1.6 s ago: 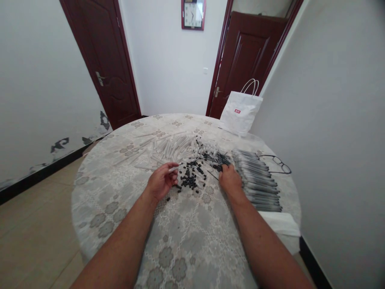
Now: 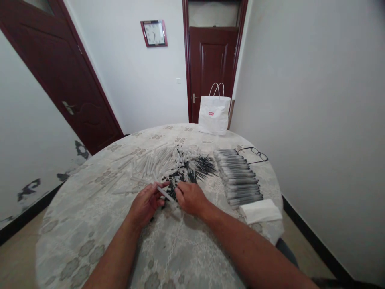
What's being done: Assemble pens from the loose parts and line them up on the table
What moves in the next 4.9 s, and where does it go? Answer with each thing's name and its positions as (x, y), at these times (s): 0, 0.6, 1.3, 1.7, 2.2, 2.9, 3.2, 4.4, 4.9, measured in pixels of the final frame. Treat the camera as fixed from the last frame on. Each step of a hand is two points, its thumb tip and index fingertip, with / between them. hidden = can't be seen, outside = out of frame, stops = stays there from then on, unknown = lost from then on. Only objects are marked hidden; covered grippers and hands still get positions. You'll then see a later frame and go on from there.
translucent pen barrel: (167, 195) (166, 204) (168, 210) (167, 193) (152, 186) (153, 186) (164, 189) (159, 186) (161, 187)
black ink refill: (175, 183) (174, 187) (178, 183) (189, 176) (191, 173) (177, 179) hidden hidden hidden
left hand: (159, 186)/(162, 186) (162, 189)/(166, 194) (164, 191)/(168, 197) (158, 186)/(161, 188) (147, 184)/(149, 185) (148, 183)/(148, 185) (158, 188)/(161, 187) (159, 186)/(160, 184) (162, 187)/(163, 185)
right hand: (177, 190)/(179, 193) (175, 191)/(174, 195) (179, 182)/(177, 182) (193, 171)/(194, 174) (196, 169)/(198, 171) (186, 178)/(186, 178) (175, 192)/(176, 191) (175, 188)/(177, 186) (174, 190)/(176, 187)

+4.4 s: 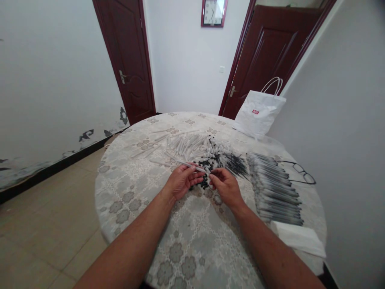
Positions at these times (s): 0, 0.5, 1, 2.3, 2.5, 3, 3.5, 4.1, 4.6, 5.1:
translucent pen barrel: (195, 167) (196, 169) (197, 170) (198, 170) (198, 171) stops
left hand: (196, 168)/(196, 166) (199, 169)/(198, 167) (200, 171)/(200, 169) (200, 171)/(199, 170) (202, 173)/(201, 172) stops
right hand: (210, 175)/(211, 174) (209, 176)/(209, 174) (210, 177)/(210, 174) (211, 179)/(211, 173) (213, 177)/(211, 182) (211, 179)/(210, 177) (211, 179)/(211, 177) (211, 180)/(211, 177) (213, 178)/(212, 187) (213, 178)/(211, 185)

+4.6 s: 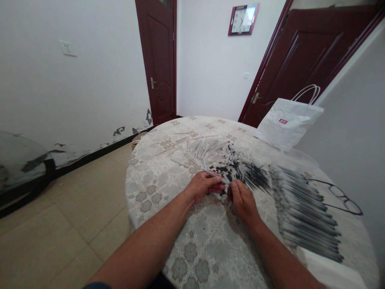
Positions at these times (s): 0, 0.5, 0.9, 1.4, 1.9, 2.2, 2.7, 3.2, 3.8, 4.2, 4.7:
translucent pen barrel: (219, 178) (219, 178) (219, 178) (243, 167) (248, 171) (251, 174) (243, 172) (227, 174) (225, 173) (220, 174) (215, 177)
left hand: (222, 179)/(221, 178) (222, 178)/(221, 178) (223, 179)/(222, 179) (213, 170)/(211, 168) (231, 190)/(235, 190) (233, 189)/(232, 188) (228, 176)/(228, 173) (210, 170)/(207, 168) (209, 169)/(206, 167) (207, 168)/(204, 166) (205, 167)/(204, 166)
right hand: (232, 184)/(230, 193) (232, 185)/(230, 192) (230, 185)/(229, 189) (252, 176)/(249, 176) unknown

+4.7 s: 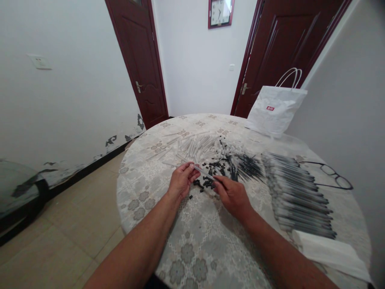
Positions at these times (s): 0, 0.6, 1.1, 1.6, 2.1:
translucent pen barrel: (205, 174) (205, 172) (217, 177) (287, 166) (285, 168)
left hand: (194, 166)/(194, 165) (197, 165)/(195, 164) (208, 171)/(206, 172) (206, 173)/(205, 174) (204, 172)/(204, 173)
right hand: (216, 184)/(212, 178) (216, 180)/(213, 183) (228, 181)/(228, 181) (298, 171)/(294, 169) (298, 173)/(295, 171)

